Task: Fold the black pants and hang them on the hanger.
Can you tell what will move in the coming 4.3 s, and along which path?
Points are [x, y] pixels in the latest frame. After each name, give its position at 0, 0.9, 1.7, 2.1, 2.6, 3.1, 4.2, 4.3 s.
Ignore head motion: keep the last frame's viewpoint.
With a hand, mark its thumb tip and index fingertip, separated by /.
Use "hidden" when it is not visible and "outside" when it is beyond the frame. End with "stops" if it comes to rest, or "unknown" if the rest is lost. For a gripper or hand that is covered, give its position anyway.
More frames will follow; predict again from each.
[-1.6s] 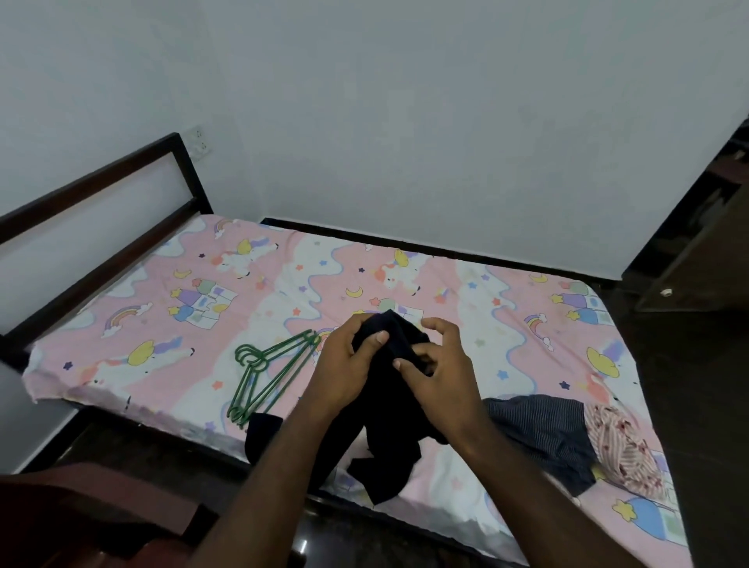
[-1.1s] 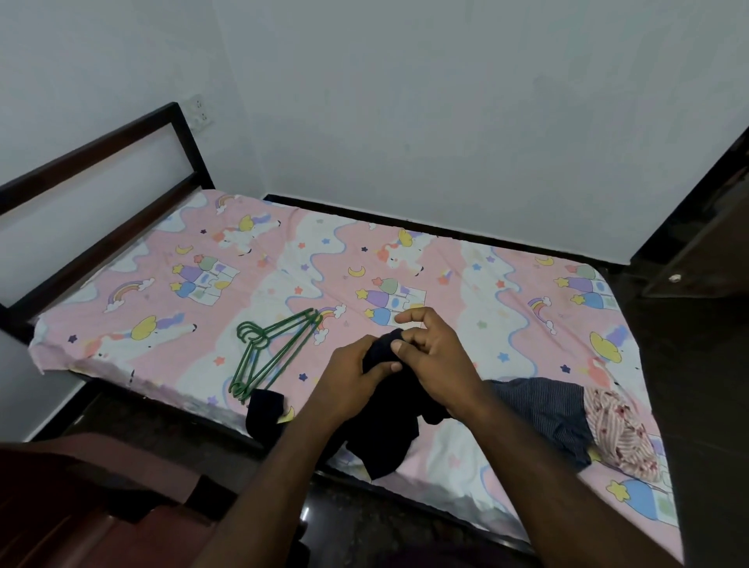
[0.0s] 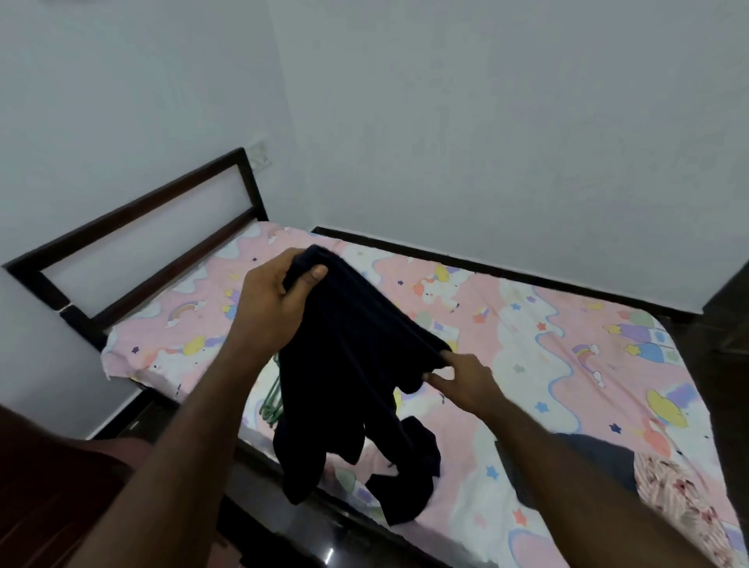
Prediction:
black pants: [345, 369] outside [442, 11] [432, 32] outside [406, 76] [455, 435] [452, 434]
left hand: [323, 268]/[327, 265] outside outside outside outside outside [392, 455]/[412, 466] [394, 456]/[416, 468]
right hand: [422, 372]/[428, 368] outside outside outside outside outside [526, 426]/[559, 429] [522, 435]/[552, 429]

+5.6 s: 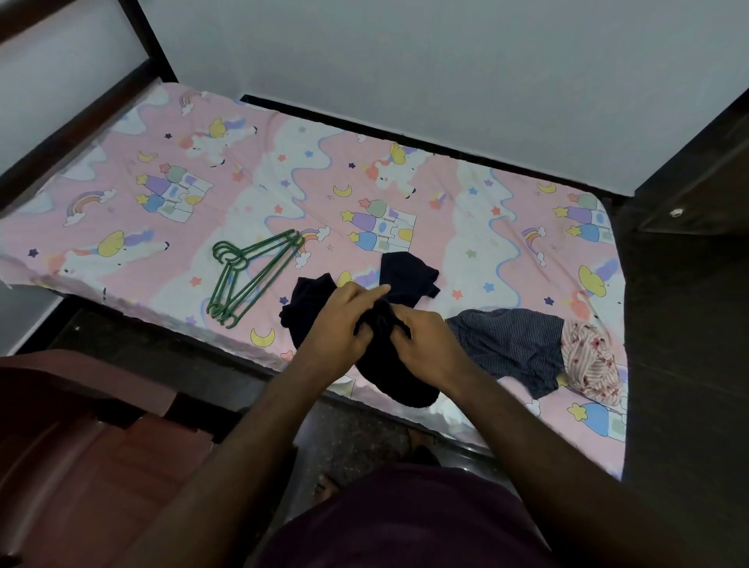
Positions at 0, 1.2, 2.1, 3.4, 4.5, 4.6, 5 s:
black pants: [380, 334] [389, 271] outside outside [375, 282] [375, 286] [383, 268]
left hand: [359, 325]/[381, 292] [367, 214]/[385, 172] unknown
right hand: [397, 322]/[379, 319] [478, 241]/[440, 233] unknown

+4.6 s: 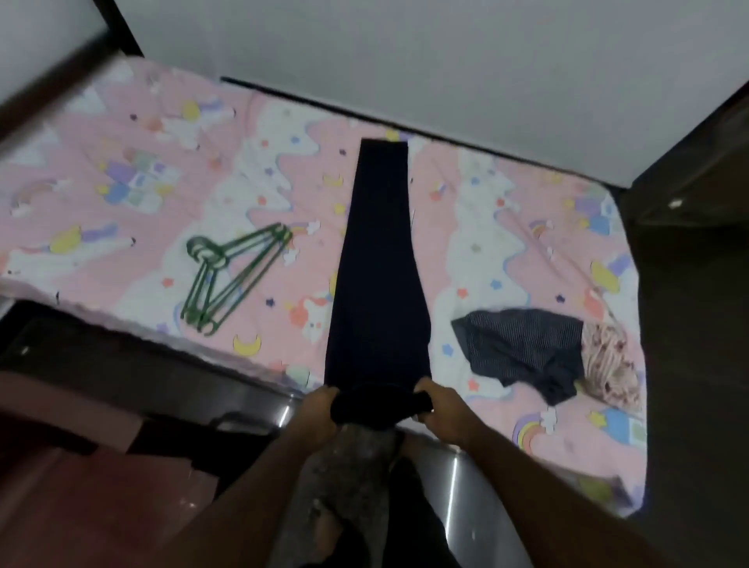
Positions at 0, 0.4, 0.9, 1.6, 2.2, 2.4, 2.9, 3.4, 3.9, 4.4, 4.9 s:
black pants: [379, 287] [386, 265] [385, 250] [379, 280] [381, 287] [381, 284] [384, 249] [382, 248] [387, 239] [387, 199] [396, 169]
left hand: [350, 415]/[345, 411] [341, 411]/[341, 393] [350, 272]/[349, 286] [341, 312]/[334, 322] [351, 319]/[338, 327] [359, 297]/[346, 311] [357, 236]/[344, 226] [346, 296]/[342, 295] [334, 272]/[335, 265] [345, 193]/[346, 185] [336, 196]/[342, 192]
right hand: [419, 419]/[417, 404] [410, 400]/[414, 385] [420, 284]/[417, 292] [423, 323]/[426, 325] [410, 331]/[418, 344] [404, 295]/[406, 308] [413, 226]/[410, 225] [419, 304]/[431, 311] [426, 284]/[428, 286] [429, 198]/[429, 200] [450, 213]/[459, 186]

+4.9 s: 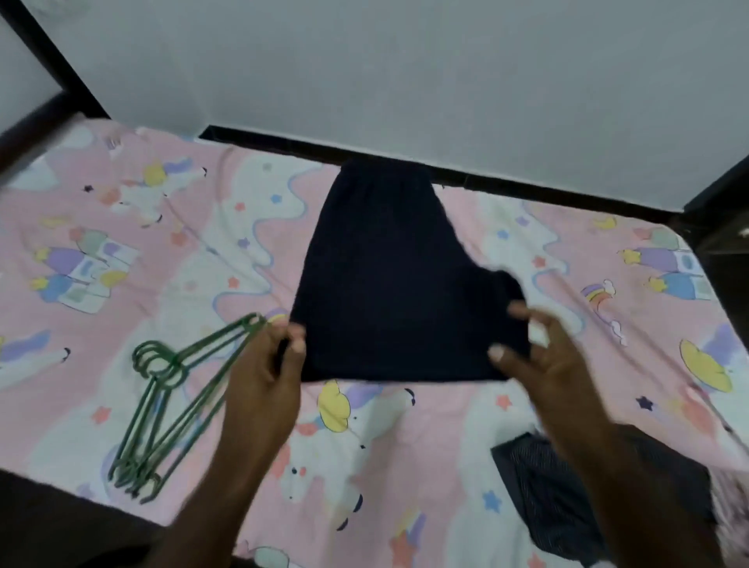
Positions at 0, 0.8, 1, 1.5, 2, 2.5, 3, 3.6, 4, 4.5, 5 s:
black pants: [396, 287] [388, 382] [388, 368] [386, 361] [388, 260] [380, 328] [486, 367] [504, 366] [623, 335] [378, 354] [325, 400]
left hand: [298, 338]/[306, 336] [338, 484]/[333, 491] [328, 452]/[330, 462] [300, 408]/[301, 416] [233, 133]/[193, 67] [197, 65]/[195, 45] [406, 376]/[413, 413] [436, 298]/[419, 305] [608, 349]/[593, 335] [262, 392]/[264, 435] [214, 514]/[215, 521]
right hand: [491, 352]/[505, 308] [444, 479]/[445, 479] [468, 431]/[478, 459] [475, 392]/[468, 408] [542, 138]/[559, 143] [593, 161]/[612, 122] [599, 258]/[589, 232] [731, 235]/[736, 210] outside [300, 174]/[300, 137] [382, 455]/[406, 439]

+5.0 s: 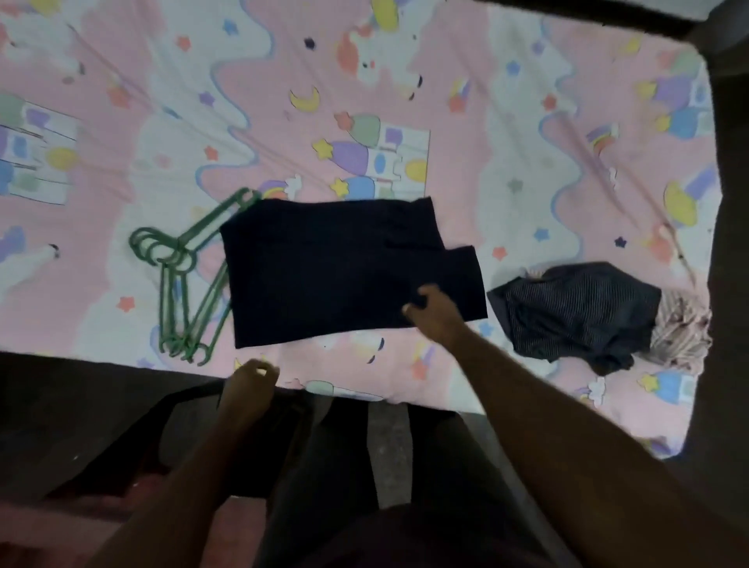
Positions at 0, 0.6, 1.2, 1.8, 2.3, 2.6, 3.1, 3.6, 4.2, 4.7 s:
black pants: [345, 269] [339, 264] [275, 268] [312, 258] [318, 259] [314, 262] [323, 258] [389, 268] [381, 282] [381, 282]
left hand: [275, 369]/[276, 372] [405, 295]/[400, 296] [67, 264]/[77, 272] [362, 277]/[355, 257] [278, 313]/[283, 318] [225, 329]/[201, 339] [238, 314]/[224, 322] [270, 320]/[268, 315] [385, 301]/[370, 277] [371, 319]/[361, 288]
right hand: [404, 309]/[421, 294] [459, 274]/[468, 273] [279, 297]/[274, 278] [360, 236]/[353, 233] [418, 229]/[423, 231] [414, 237]/[426, 225] [415, 254]/[430, 248] [491, 271]/[493, 264] [430, 282]/[438, 261] [463, 268]/[486, 241]

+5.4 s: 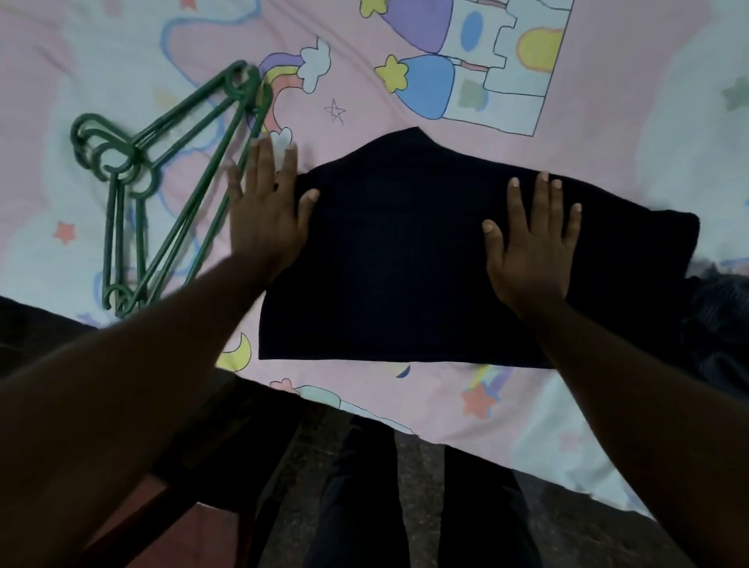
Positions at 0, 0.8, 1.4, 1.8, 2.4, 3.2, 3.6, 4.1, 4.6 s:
black pants: [445, 258] [445, 258] [445, 258] [445, 258] [445, 258] [445, 258] [445, 258] [460, 249] [476, 252]
green plastic hanger: [173, 187] [173, 187] [173, 187] [173, 187] [216, 183] [296, 244] [308, 234] [320, 241] [390, 234]
left hand: [312, 188]/[287, 148] [325, 260]/[290, 217] [284, 222]/[248, 191] [253, 242]/[251, 264] [176, 248]/[166, 239] [265, 308]/[266, 313] [303, 313]/[296, 333] [250, 303]/[263, 302] [315, 306]/[325, 308]
right hand: [493, 220]/[519, 182] [510, 267]/[548, 226] [553, 234]/[578, 188] [503, 260]/[522, 213] [269, 332]/[271, 232] [311, 305]/[318, 249] [268, 265]/[280, 253] [270, 272]/[283, 241] [284, 275]/[293, 224]

